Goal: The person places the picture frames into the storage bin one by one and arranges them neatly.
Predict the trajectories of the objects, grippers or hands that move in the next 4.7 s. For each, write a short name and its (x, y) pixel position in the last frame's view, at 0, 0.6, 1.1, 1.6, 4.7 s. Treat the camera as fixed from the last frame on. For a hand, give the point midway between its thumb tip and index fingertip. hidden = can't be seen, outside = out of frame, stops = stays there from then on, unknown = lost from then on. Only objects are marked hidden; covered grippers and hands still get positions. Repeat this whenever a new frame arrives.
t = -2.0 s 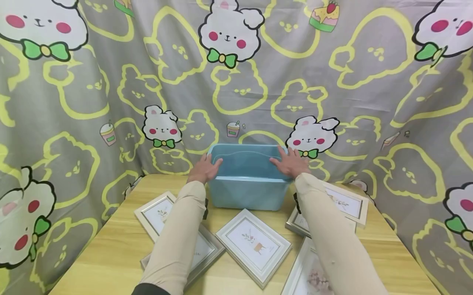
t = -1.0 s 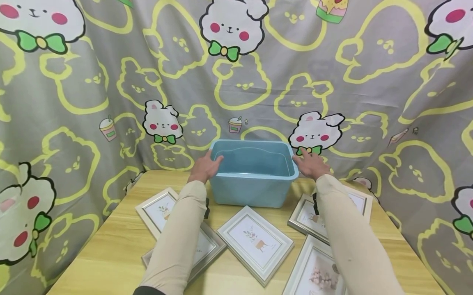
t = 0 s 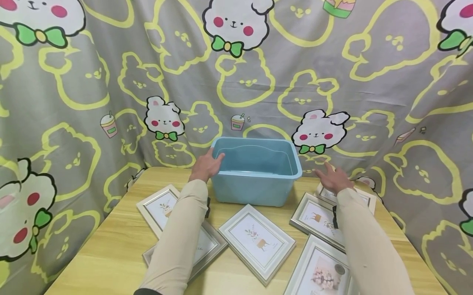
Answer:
right hand: (323, 166) (331, 174) (338, 180) (354, 188) unknown

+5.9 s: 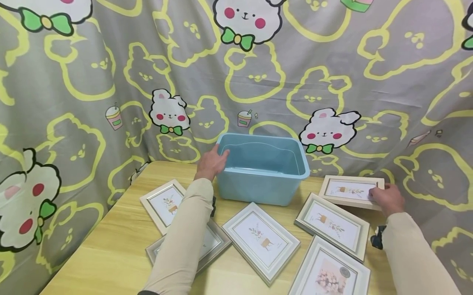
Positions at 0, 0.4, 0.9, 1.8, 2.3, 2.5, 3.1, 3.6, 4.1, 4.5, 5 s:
cream wooden picture frame: (352, 192) (351, 189) (350, 184) (350, 179) (351, 178) (353, 178) (352, 175) (345, 166) (342, 151) (342, 141) (339, 134)
right hand: (385, 190) (384, 185) (380, 178) (375, 167) (374, 163) (377, 163) (374, 158) (369, 148) (371, 132) (373, 123) (371, 116)

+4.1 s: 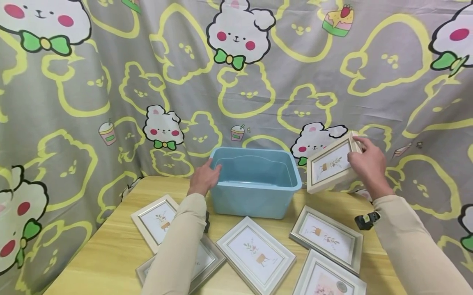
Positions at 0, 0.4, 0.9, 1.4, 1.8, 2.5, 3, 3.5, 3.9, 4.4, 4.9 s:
cream wooden picture frame: (332, 163) (331, 153) (328, 147) (317, 146) (312, 151) (307, 155) (304, 157) (300, 159) (298, 160) (295, 162) (292, 165)
right hand: (358, 145) (359, 136) (356, 130) (344, 129) (336, 132) (328, 136) (322, 138) (318, 139) (314, 140) (311, 143) (308, 145)

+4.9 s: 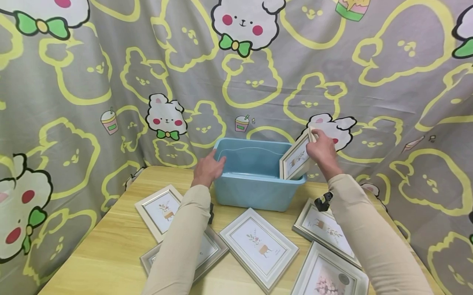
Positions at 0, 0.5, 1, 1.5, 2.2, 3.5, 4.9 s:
cream wooden picture frame: (298, 157) (295, 159) (293, 162) (292, 163) (290, 165) stops
right hand: (315, 137) (312, 141) (307, 144) (305, 146) (299, 150) stops

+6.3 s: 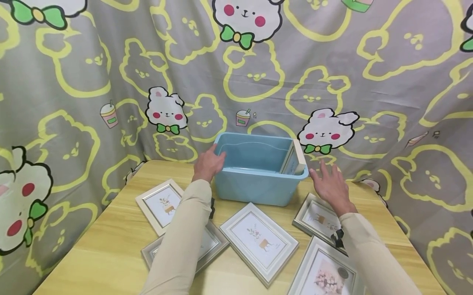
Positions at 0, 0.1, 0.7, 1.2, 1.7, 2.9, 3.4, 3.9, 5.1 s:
right hand: (320, 165) (320, 167) (326, 179) (332, 191) (338, 198) (348, 221) (354, 223) (356, 224) (361, 217)

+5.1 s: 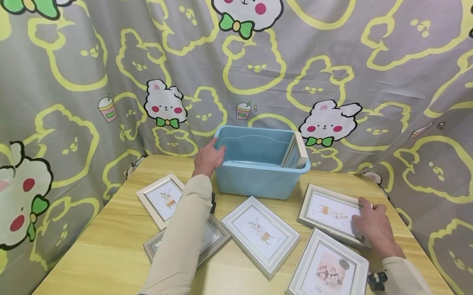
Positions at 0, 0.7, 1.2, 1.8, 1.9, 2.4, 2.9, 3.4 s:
silver-gray picture frame: (334, 214) (335, 209) (337, 207) (337, 205) (338, 205) (338, 203) (339, 201) (340, 198)
right hand: (363, 209) (365, 201) (365, 196) (367, 189) (367, 189) (365, 182) (363, 178) (361, 172)

